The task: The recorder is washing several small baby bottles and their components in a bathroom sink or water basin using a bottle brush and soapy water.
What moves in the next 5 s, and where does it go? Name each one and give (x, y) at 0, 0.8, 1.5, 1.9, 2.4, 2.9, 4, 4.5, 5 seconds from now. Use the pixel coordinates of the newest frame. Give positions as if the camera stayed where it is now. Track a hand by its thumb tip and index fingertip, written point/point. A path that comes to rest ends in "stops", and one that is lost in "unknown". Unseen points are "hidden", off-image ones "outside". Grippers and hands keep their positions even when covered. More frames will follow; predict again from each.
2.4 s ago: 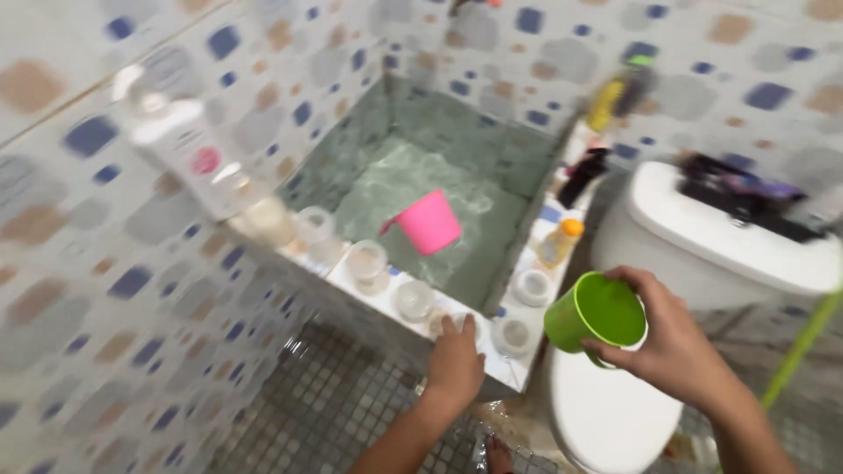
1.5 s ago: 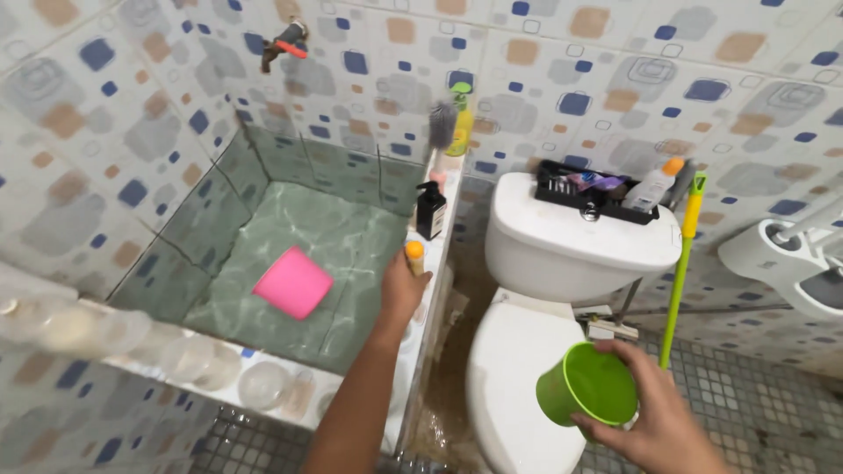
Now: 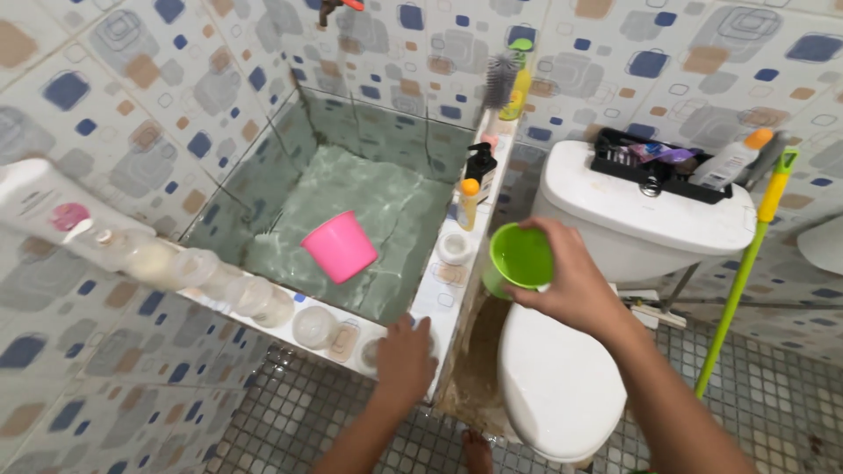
green plastic mug: (518, 261) (530, 273) (514, 281) (507, 283) (516, 284) (508, 280) (388, 333) stops
bottle brush with gray bristles and pink handle: (495, 105) (495, 105) (495, 105) (495, 105) (495, 105) (495, 105) (495, 105) (495, 105) (530, 85)
short clear baby bottle: (315, 328) (315, 328) (315, 328) (322, 326) (423, 335) (364, 333) (320, 307) stops
white baby bottle collar with nipple: (424, 342) (458, 269) stops
white baby bottle collar with nipple: (373, 352) (407, 330) (438, 310) (454, 302) stops
left hand: (437, 363)/(427, 322) (410, 346)/(390, 303) (451, 330)/(419, 291) (351, 334)/(296, 314) (440, 352)/(410, 318) (391, 347)/(359, 316) unknown
right hand: (510, 293)/(525, 224) (521, 305)/(539, 233) (506, 318)/(524, 242) (500, 317)/(515, 243) (510, 318)/(528, 243) (498, 313)/(516, 241) (531, 252)/(524, 263) (524, 137)/(516, 115) (522, 108)/(523, 113)

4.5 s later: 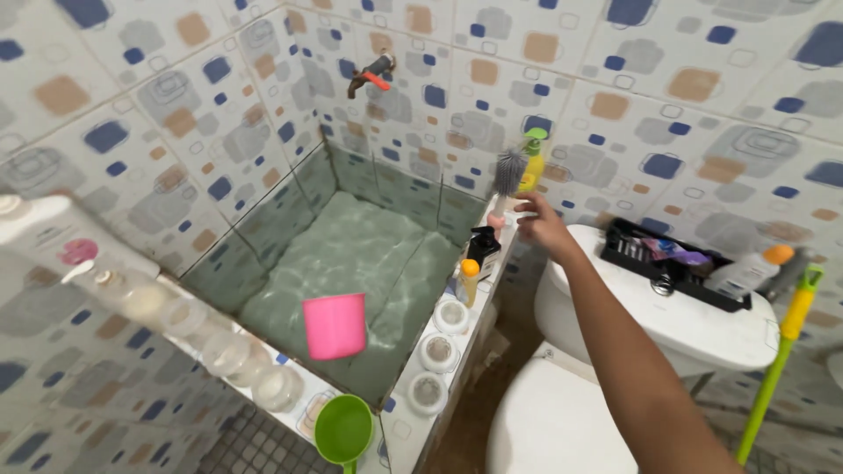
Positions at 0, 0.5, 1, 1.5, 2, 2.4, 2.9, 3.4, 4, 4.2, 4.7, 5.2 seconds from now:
green plastic mug: (344, 431) (344, 431) (344, 431) (365, 436) outside outside outside (115, 449) (129, 433) (164, 441) (339, 458) outside
bottle brush with gray bristles and pink handle: (502, 195) (526, 184) (444, 331) outside outside outside outside outside outside outside outside outside
right hand: (524, 226)/(517, 203) (524, 197)/(525, 200) (497, 330)/(481, 301) (473, 416)/(466, 404) outside outside outside (207, 440)/(241, 429) (222, 422)/(255, 411) (263, 437)/(295, 427) (404, 472)/(423, 467) outside

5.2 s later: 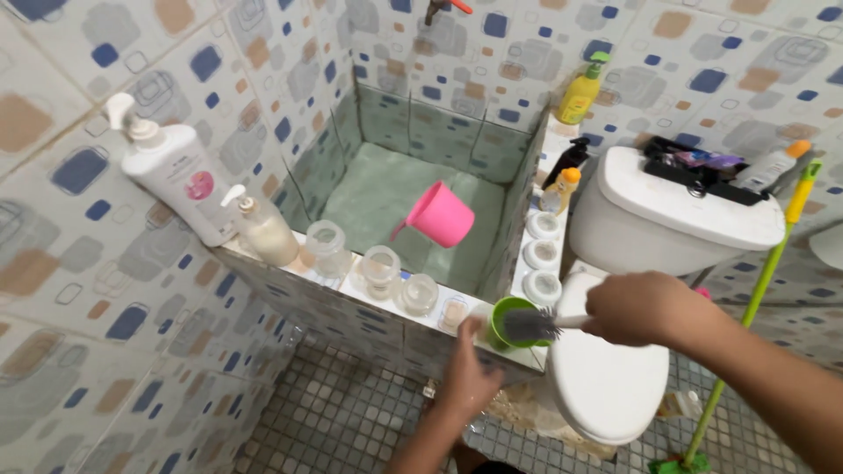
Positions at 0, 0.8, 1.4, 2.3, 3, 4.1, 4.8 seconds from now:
bottle brush with gray bristles and pink handle: (569, 323) (572, 314) (424, 295) (283, 401) (332, 436) (383, 415) (398, 415)
short clear baby bottle: (419, 295) (420, 305) (353, 316) (165, 433) outside (311, 435) (324, 430)
left hand: (501, 368)/(473, 321) (445, 309)/(402, 299) (384, 324)/(342, 287) (170, 379)/(162, 373) (228, 425)/(222, 417) (316, 384)/(316, 380) (327, 380)/(330, 374)
right hand: (589, 332)/(607, 325) (594, 323)/(604, 320) (449, 311)/(454, 291) (300, 417)/(313, 408) (343, 449)/(340, 431) (394, 428)/(413, 439) (404, 427)/(426, 439)

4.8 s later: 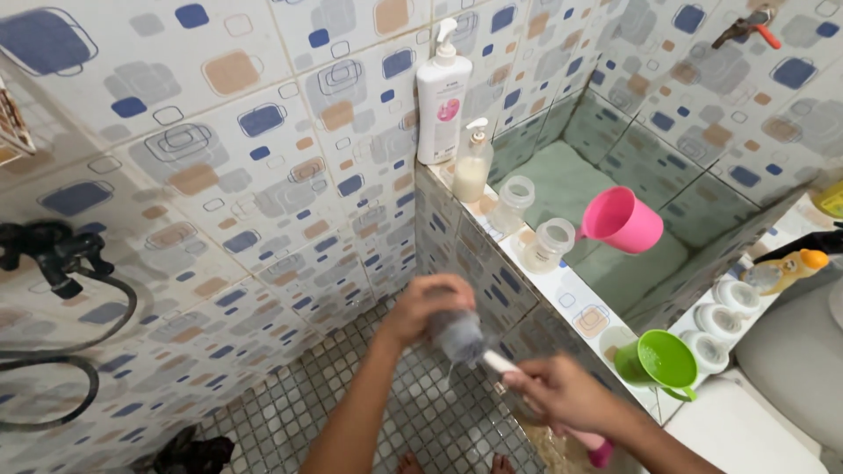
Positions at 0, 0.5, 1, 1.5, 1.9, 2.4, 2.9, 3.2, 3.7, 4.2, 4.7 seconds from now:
bottle brush with gray bristles and pink handle: (503, 365) (499, 338) (490, 373) (497, 353) (500, 333) (491, 328) (500, 333) (526, 356) (574, 373) (698, 363) (677, 365)
short clear baby bottle: (456, 330) (463, 294) (451, 335) (452, 316) (460, 294) (460, 282) (464, 282) (481, 301) (475, 308) (496, 346) (504, 361)
left hand: (468, 299)/(471, 297) (466, 279)/(468, 278) (466, 305)/(465, 302) (466, 297)/(471, 300) (463, 281)/(468, 280) (465, 249)/(464, 242) (452, 247)/(458, 249) (474, 258)/(483, 264) (463, 275)/(473, 282) (480, 315)/(490, 323) (486, 330)/(497, 339)
right hand: (506, 376)/(516, 400) (501, 357)/(513, 388) (494, 380)/(518, 411) (500, 368)/(514, 400) (503, 347)/(514, 380) (489, 336)/(509, 366) (503, 345)/(507, 381) (528, 365)/(546, 382) (583, 391)/(599, 396) (729, 378)/(725, 374) (705, 366)/(702, 359)

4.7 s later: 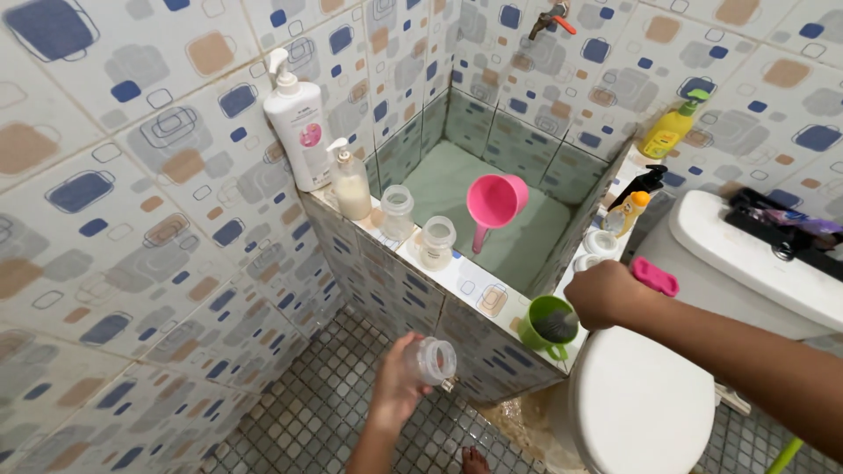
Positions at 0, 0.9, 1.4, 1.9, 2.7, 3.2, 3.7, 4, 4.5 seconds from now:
bottle brush with gray bristles and pink handle: (574, 316) (511, 264) (452, 290) (441, 291) (441, 338) (431, 354) (423, 338) (425, 330) (423, 340)
short clear baby bottle: (431, 361) (439, 281) (390, 271) (378, 282) (360, 337) (370, 339) (369, 316) (370, 303) (358, 328)
left hand: (406, 336)/(420, 341) (417, 256)/(434, 260) (366, 247)/(371, 245) (358, 267)/(369, 270) (361, 305)/(370, 304) (378, 304)/(379, 301) (354, 290)/(357, 285) (353, 289)/(364, 290) (353, 309)/(366, 313)
right hand: (595, 310)/(592, 305) (534, 272)/(537, 262) (462, 311)/(464, 304) (455, 315)/(451, 310) (448, 346)/(447, 349) (438, 358)/(442, 358) (430, 353)/(438, 360) (433, 348)/(436, 360) (428, 358)/(437, 366)

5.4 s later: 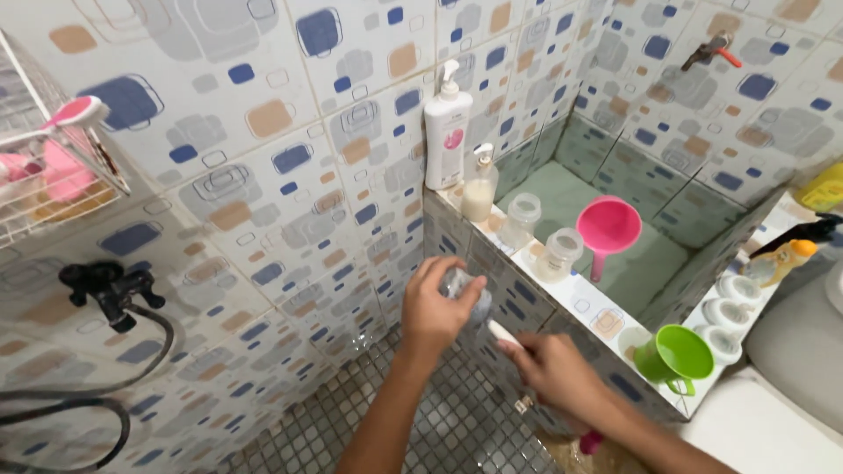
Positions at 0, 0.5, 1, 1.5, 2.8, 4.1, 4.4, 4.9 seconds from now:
bottle brush with gray bristles and pink handle: (504, 336) (501, 346) (502, 336) (512, 351) (493, 362) (505, 350) (521, 371) (519, 354)
short clear baby bottle: (465, 294) (453, 295) (469, 289) (468, 317) (451, 312) (440, 314) (446, 307) (478, 327)
left hand: (473, 279)/(457, 270) (455, 273)/(457, 269) (461, 261)/(461, 261) (462, 293)/(471, 298) (440, 282)/(447, 284) (433, 287)/(446, 296) (439, 279)/(441, 282) (475, 299)/(483, 306)
right hand: (504, 353)/(509, 367) (507, 363)/(515, 386) (505, 353)/(505, 379) (512, 362)/(523, 381) (493, 364)/(497, 395) (504, 354)/(511, 360) (523, 379)/(527, 367) (516, 372)/(529, 371)

